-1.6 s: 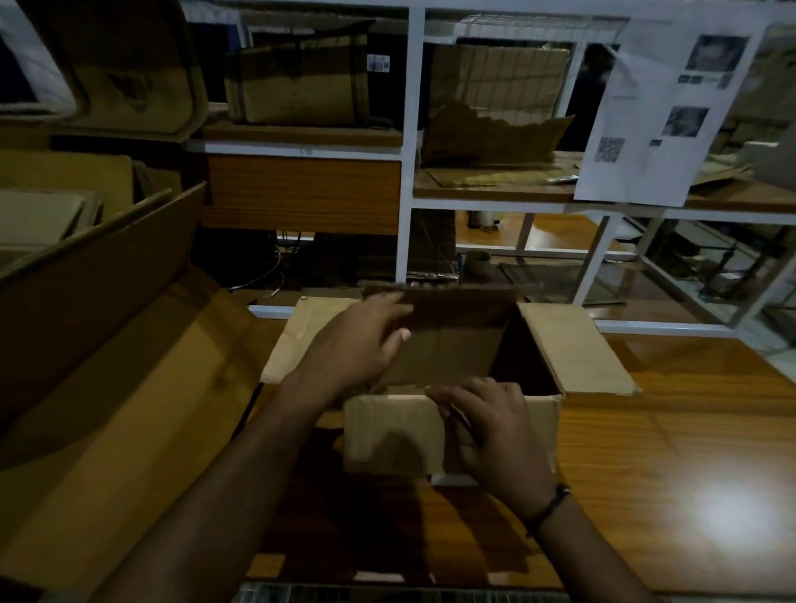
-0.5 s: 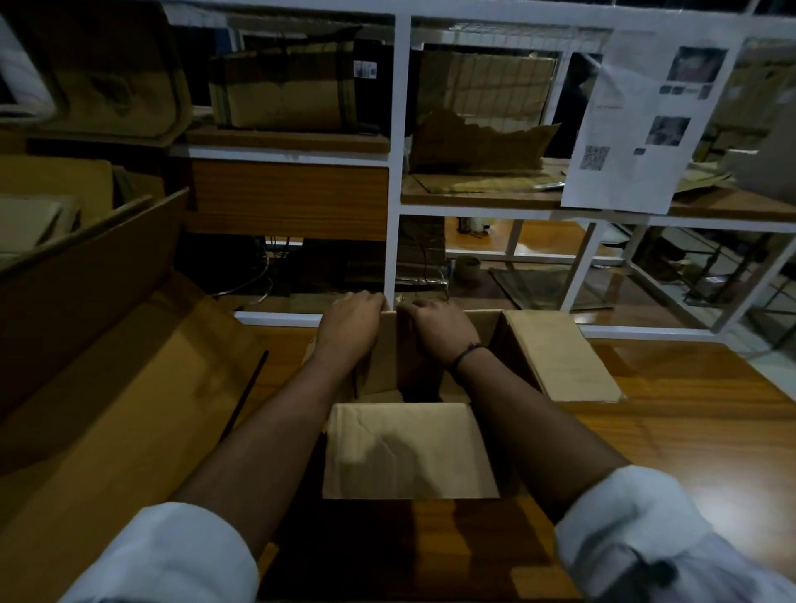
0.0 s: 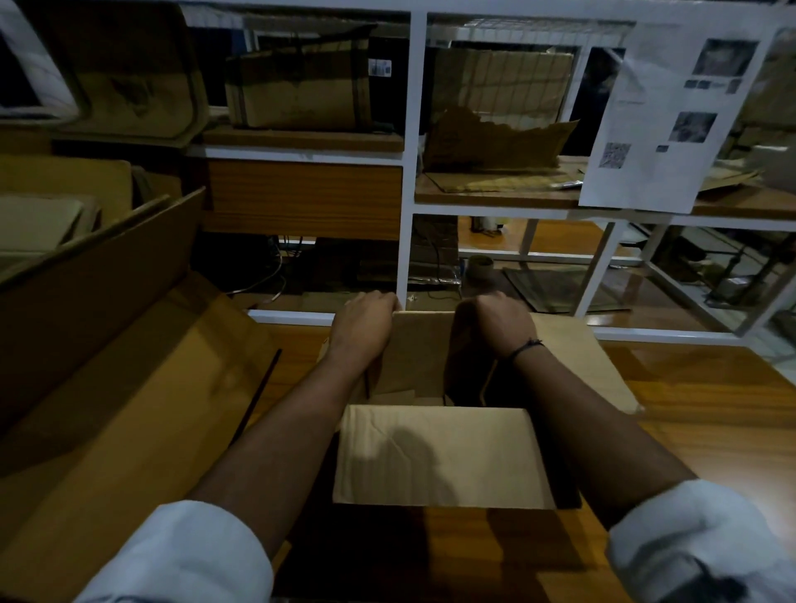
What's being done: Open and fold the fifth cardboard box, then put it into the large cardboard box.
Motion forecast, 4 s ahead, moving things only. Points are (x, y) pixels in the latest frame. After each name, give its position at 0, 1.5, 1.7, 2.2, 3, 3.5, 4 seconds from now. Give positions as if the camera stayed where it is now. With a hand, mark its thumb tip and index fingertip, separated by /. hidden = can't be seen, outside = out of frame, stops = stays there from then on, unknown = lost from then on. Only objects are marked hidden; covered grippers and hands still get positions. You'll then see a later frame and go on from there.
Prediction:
left hand: (393, 312)/(398, 304) (398, 309)/(399, 306) (399, 308)/(401, 306) (396, 307)/(397, 306) (426, 406)/(423, 403) (418, 413)/(415, 406) (332, 414)/(340, 396)
right hand: (470, 314)/(467, 311) (473, 321)/(470, 312) (482, 317)/(477, 310) (510, 381)/(500, 356) (458, 405)/(459, 418) (439, 422)/(434, 418) (535, 422)/(541, 395)

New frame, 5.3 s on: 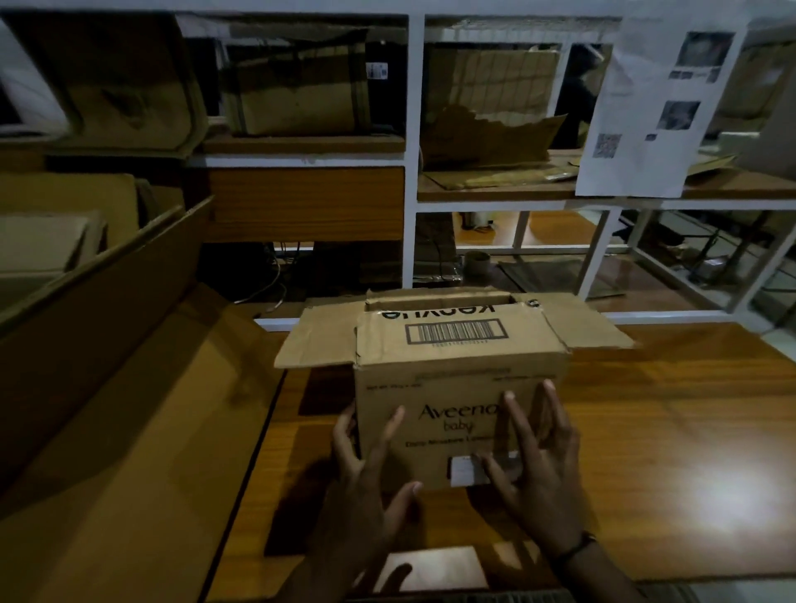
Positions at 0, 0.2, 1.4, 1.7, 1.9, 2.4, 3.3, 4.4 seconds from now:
small brown Aveeno Baby cardboard box: (458, 388) (451, 382) outside outside outside outside outside outside
left hand: (422, 484)/(402, 415) (413, 449)/(404, 377) outside outside outside outside outside outside
right hand: (480, 463)/(510, 395) (478, 432)/(496, 370) outside outside outside outside outside outside

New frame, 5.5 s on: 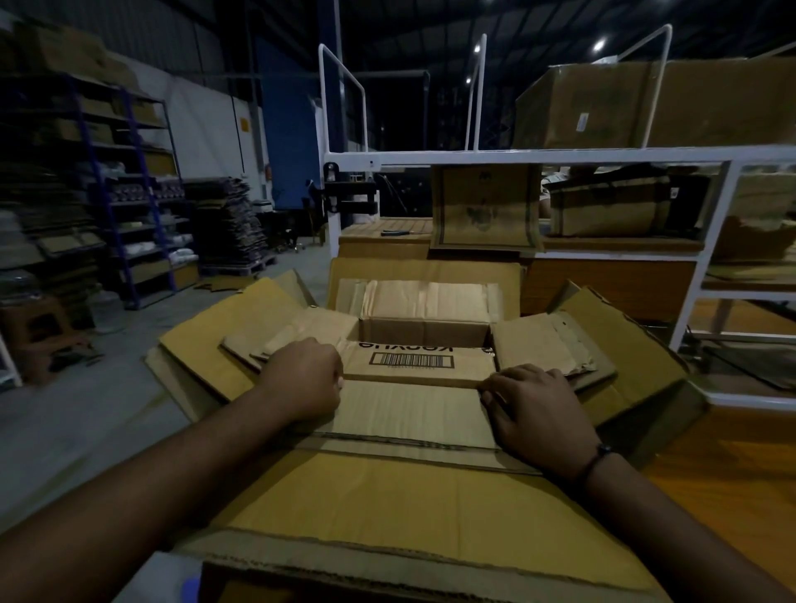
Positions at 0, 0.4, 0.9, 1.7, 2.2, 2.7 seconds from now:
small brown Aveeno Baby cardboard box: (420, 348) (423, 343) (415, 337) (412, 356) (411, 355) (396, 358)
left hand: (343, 374)/(339, 375) (329, 366)/(335, 366) (335, 375)/(324, 322) (360, 383)/(343, 361) (386, 384)/(356, 360) (381, 390)/(359, 362)
right hand: (483, 394)/(478, 387) (465, 375)/(482, 345) (478, 309)/(491, 331) (429, 393)/(447, 364) (436, 371)/(468, 380) (367, 416)/(394, 373)

